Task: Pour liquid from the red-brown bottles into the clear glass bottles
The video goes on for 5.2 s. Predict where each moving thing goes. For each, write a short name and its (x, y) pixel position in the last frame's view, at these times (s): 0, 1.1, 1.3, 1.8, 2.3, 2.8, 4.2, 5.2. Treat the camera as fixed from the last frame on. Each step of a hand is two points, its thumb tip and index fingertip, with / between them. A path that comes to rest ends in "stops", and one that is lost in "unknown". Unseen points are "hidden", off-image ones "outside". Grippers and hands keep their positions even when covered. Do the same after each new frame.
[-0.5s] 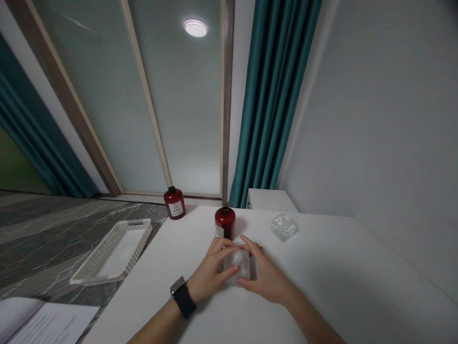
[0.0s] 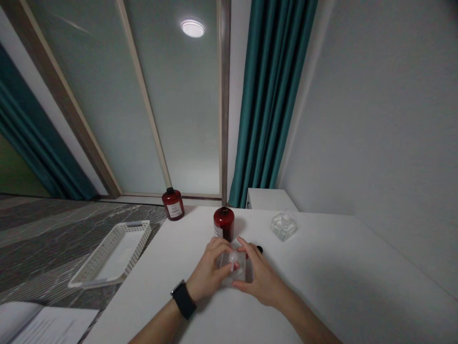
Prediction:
left hand: (241, 262)/(238, 259) (234, 264)/(232, 231) (232, 261)/(228, 229) (228, 262)/(230, 232) (228, 256)/(229, 232) (226, 253)/(227, 230) (225, 252)/(227, 230) (230, 282)/(233, 242)
right hand: (236, 284)/(236, 239) (238, 282)/(239, 236) (238, 283)/(239, 236) (238, 282)/(239, 236) (239, 282)/(239, 236) (239, 282)/(239, 236) (239, 283)/(238, 237) (239, 260)/(233, 248)

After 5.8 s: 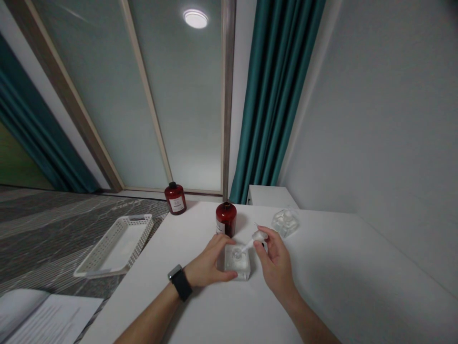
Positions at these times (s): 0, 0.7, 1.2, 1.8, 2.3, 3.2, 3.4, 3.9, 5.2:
clear stopper with long stem: (256, 238) (259, 236) (259, 236) (259, 236) (271, 229) stops
left hand: (236, 276)/(238, 247) (234, 276)/(238, 247) (234, 276)/(238, 248) (233, 276)/(238, 248) (234, 275)/(238, 247) (233, 273)/(238, 246) (233, 274)/(238, 246) (235, 274)/(239, 247) (231, 223)/(216, 202)
right hand: (257, 240)/(257, 229) (258, 236)/(259, 228) (258, 236)/(260, 228) (258, 235)/(259, 227) (269, 228)/(272, 223) (265, 236)/(265, 222) (265, 237)/(266, 222) (268, 233)/(266, 221) (242, 277)/(237, 243)

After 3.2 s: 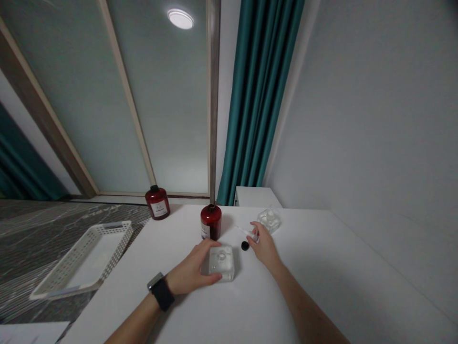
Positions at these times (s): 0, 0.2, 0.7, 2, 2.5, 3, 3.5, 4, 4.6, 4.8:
red-brown bottle with white label: (211, 222) (211, 222) (211, 222) (210, 223) (208, 223) (196, 230) (198, 233) (205, 240) stops
square clear glass bottle: (222, 263) (222, 263) (222, 263) (221, 263) (221, 264) (225, 258) (225, 255) (237, 245) stops
left hand: (218, 277)/(222, 249) (217, 277)/(223, 248) (219, 277)/(224, 249) (217, 225)/(201, 205) (217, 226)/(207, 210) (205, 234)/(195, 216) (207, 238)/(197, 218) (209, 254)/(209, 226) (209, 258)/(211, 231) (208, 257)/(211, 230)
right hand: (250, 237)/(250, 223) (250, 237)/(250, 222) (252, 233)/(251, 221) (226, 280)/(222, 246) (225, 281)/(222, 249) (228, 272)/(224, 241) (224, 269)/(225, 237) (231, 258)/(237, 227) (234, 256)/(244, 223) (233, 257)/(242, 226)

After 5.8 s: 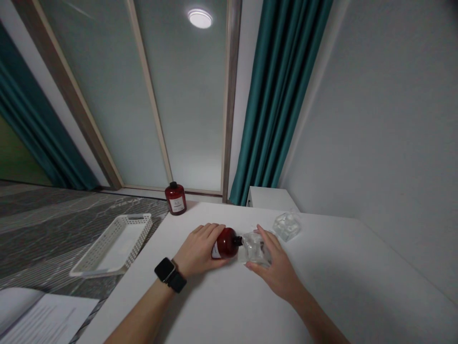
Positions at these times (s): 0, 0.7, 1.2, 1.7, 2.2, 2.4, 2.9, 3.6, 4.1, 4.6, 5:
red-brown bottle with white label: (225, 244) (226, 245) (231, 247) (238, 254) stops
square clear glass bottle: (256, 248) (258, 249) (264, 250) (273, 256) stops
left hand: (228, 257)/(228, 231) (228, 259)/(228, 231) (235, 262)/(233, 231) (243, 272)/(239, 239) (245, 273)/(241, 240) (245, 274)/(241, 239) stops
right hand: (250, 260)/(255, 225) (250, 260)/(257, 225) (258, 262)/(261, 223) (267, 269)/(266, 227) (269, 269)/(265, 227) (268, 269)/(265, 227) (269, 271)/(263, 226) stops

